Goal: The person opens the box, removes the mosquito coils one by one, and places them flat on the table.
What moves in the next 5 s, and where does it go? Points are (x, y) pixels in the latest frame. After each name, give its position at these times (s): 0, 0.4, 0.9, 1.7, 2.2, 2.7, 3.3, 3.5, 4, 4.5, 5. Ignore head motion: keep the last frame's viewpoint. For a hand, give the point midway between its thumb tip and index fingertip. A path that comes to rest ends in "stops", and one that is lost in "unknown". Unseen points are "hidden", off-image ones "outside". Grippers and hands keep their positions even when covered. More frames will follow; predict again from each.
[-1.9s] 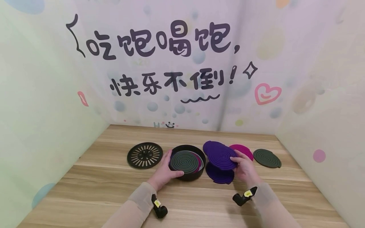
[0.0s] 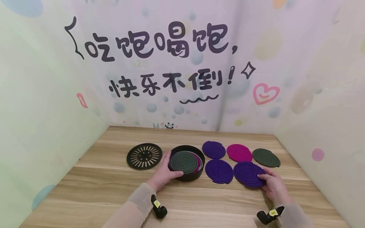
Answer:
right hand: (256, 170) (260, 173) (263, 173) (267, 174) (268, 174) (266, 169) (211, 146) (199, 144) (190, 145) (189, 149) (189, 149)

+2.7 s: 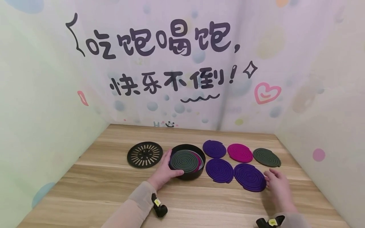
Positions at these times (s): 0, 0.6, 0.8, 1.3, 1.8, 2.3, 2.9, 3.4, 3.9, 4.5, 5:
right hand: (266, 169) (212, 145) (200, 144) (191, 144) (190, 148) stops

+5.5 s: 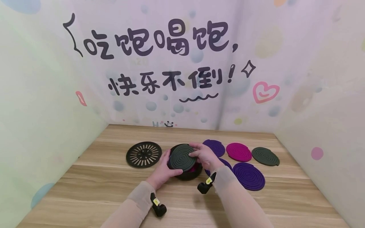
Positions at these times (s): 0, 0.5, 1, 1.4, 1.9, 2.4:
dark green mosquito coil: (182, 157) (184, 156) (186, 153) (195, 151) (220, 152) (241, 157)
right hand: (188, 149) (189, 148) (193, 146) (204, 146) (228, 148) (249, 154)

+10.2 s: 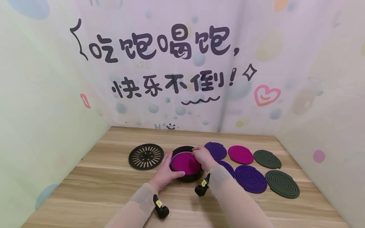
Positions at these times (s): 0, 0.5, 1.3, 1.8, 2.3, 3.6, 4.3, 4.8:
magenta mosquito coil: (186, 163) (186, 163) (186, 163) (186, 162) (186, 161) (186, 160) (187, 159) (191, 154)
right hand: (191, 152) (191, 152) (193, 150) (194, 150) (193, 149) (192, 152) (192, 151) (199, 147)

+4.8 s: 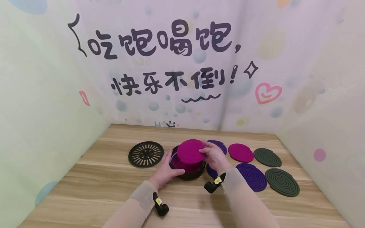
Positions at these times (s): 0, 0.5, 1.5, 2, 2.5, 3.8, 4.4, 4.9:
magenta mosquito coil: (191, 152) (201, 151) (221, 170) (230, 189) (235, 199) (235, 201) stops
right hand: (200, 146) (210, 146) (229, 163) (235, 180) (239, 189) (245, 192) (243, 183) (216, 162)

